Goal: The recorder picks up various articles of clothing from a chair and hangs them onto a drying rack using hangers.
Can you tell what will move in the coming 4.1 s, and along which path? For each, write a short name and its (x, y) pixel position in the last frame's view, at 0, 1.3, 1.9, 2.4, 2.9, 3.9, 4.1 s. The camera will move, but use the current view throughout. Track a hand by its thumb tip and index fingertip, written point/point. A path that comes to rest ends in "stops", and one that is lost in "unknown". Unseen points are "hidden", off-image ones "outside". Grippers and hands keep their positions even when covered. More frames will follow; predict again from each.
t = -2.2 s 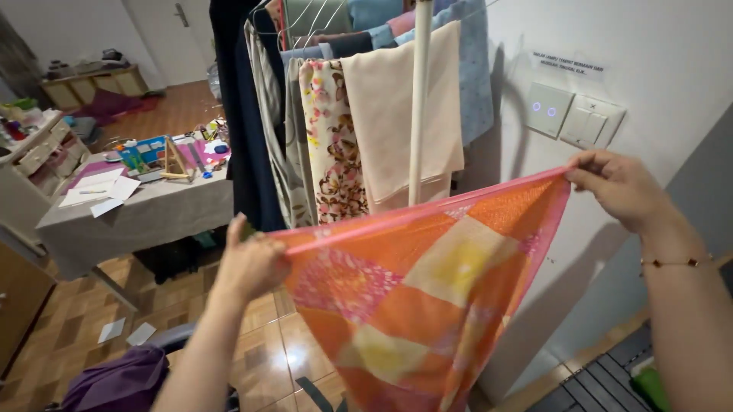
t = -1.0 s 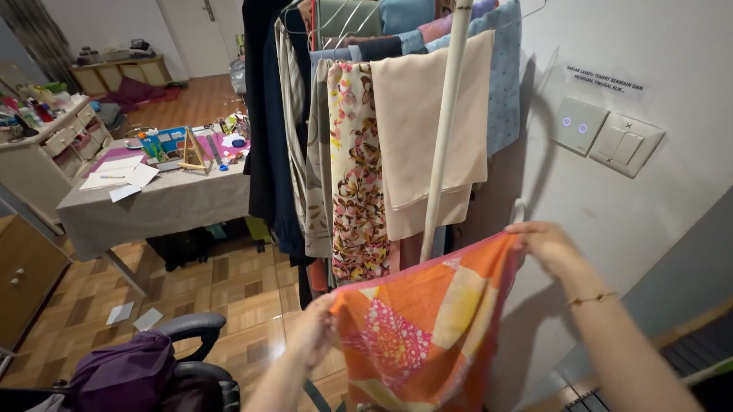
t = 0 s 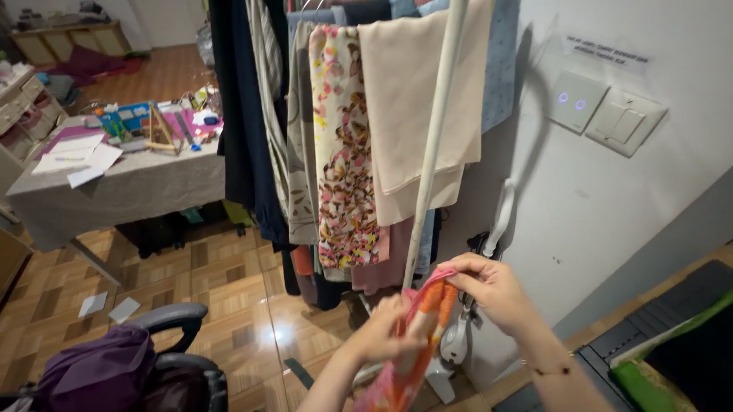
orange patterned scarf: (415, 343) (450, 322) (448, 311) (420, 309) (414, 292) (501, 266) (509, 252)
left hand: (423, 343)/(420, 309) (442, 297)/(434, 277) (389, 264)/(388, 260) (363, 229)/(370, 235) (416, 222)/(419, 219) (513, 196)/(517, 196) (538, 171)/(536, 167)
right hand: (455, 274)/(445, 271) (472, 229)/(464, 230) (502, 234)/(493, 233) (494, 214)/(487, 209) (434, 230)/(429, 213) (567, 255)/(504, 238) (511, 304)/(489, 281)

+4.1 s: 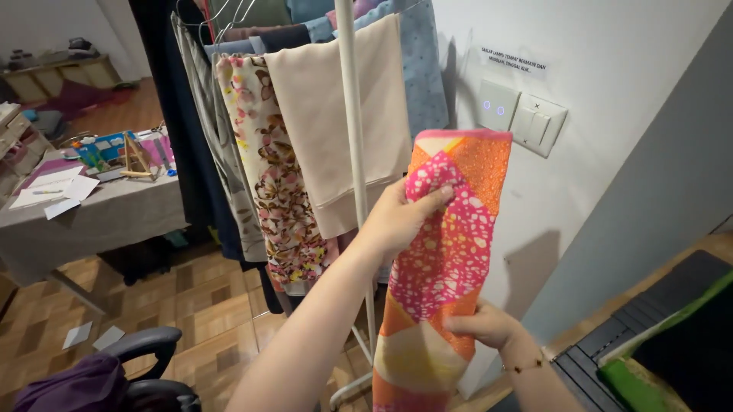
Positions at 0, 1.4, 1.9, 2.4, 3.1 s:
orange patterned scarf: (441, 269) hidden (410, 121) (408, 137) (431, 116)
left hand: (448, 189)/(451, 184) (360, 50)/(374, 47) (361, 48)/(372, 56) (363, 27)/(369, 50) outside/(391, 12)

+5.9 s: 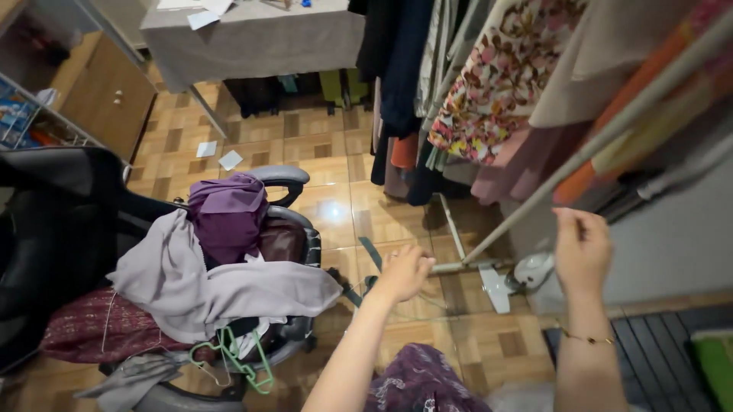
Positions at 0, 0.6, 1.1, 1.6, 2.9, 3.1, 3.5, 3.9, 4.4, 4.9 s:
grey scarf with patterned border: (132, 380) (132, 380) (132, 380) (75, 356) (3, 304) outside (49, 287) (66, 330) (131, 335) outside
left hand: (433, 261)/(430, 256) (305, 303)/(305, 290) (240, 312)/(241, 300) (161, 354)/(168, 324) (93, 264)/(113, 254) (5, 245)/(36, 214) (134, 299)/(138, 269) (169, 292)/(184, 356) (177, 237)/(206, 245) (341, 375)/(369, 407)
right hand: (565, 212)/(558, 215) (385, 256)/(385, 255) (298, 264)/(299, 266) (227, 266)/(232, 268) (92, 312)/(119, 272) (124, 273)/(129, 251) (140, 278)/(167, 258) (156, 335)/(185, 299) (248, 405)/(272, 382) outside/(376, 406)

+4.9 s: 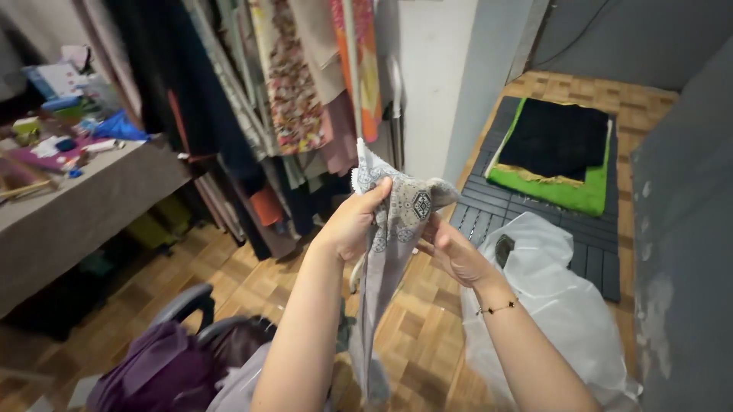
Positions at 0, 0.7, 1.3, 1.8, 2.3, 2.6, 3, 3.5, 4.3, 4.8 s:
grey scarf with patterned border: (389, 246) (452, 137) (414, 0) outside outside outside outside outside outside (350, 5)
left hand: (383, 180)/(406, 189) (433, 51)/(441, 60) outside outside outside outside outside outside outside outside
right hand: (446, 235)/(410, 208) (458, 105)/(444, 99) outside outside outside outside outside outside outside outside

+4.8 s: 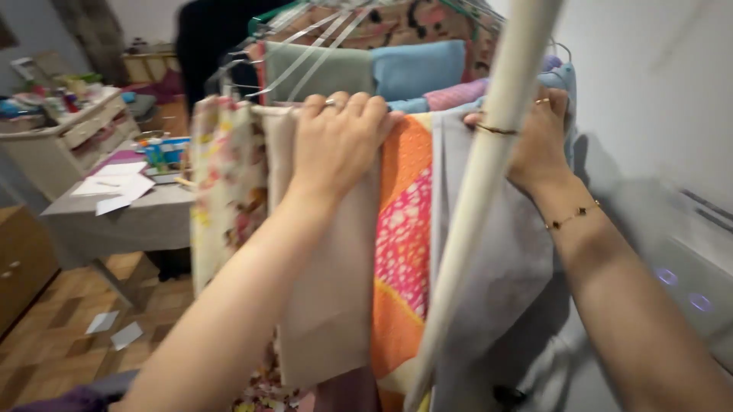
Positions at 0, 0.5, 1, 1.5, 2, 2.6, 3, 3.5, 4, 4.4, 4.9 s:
grey scarf with patterned border: (504, 252) (442, 383) stops
left hand: (399, 113)/(374, 116) (377, 209)/(367, 178) (353, 387)/(333, 355) outside outside outside outside outside outside outside outside
right hand: (470, 123)/(485, 115) (463, 176)/(478, 169) (498, 322)/(488, 297) outside outside outside outside outside outside outside outside

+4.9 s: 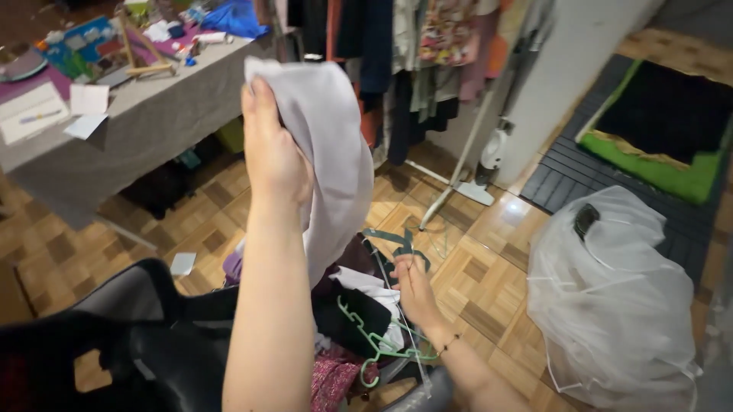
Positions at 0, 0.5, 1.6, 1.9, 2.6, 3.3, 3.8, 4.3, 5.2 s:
plain pale lilac scarf: (332, 166) (521, 185) outside outside outside outside outside outside (562, 52)
white wire hanger: (401, 309) (556, 261) outside outside outside outside outside outside outside
left hand: (251, 84)/(273, 64) (414, 13)/(425, 4) outside outside outside outside outside outside (535, 9)/(567, 17)
right hand: (402, 264)/(393, 265) (537, 222)/(531, 219) outside outside outside outside unknown

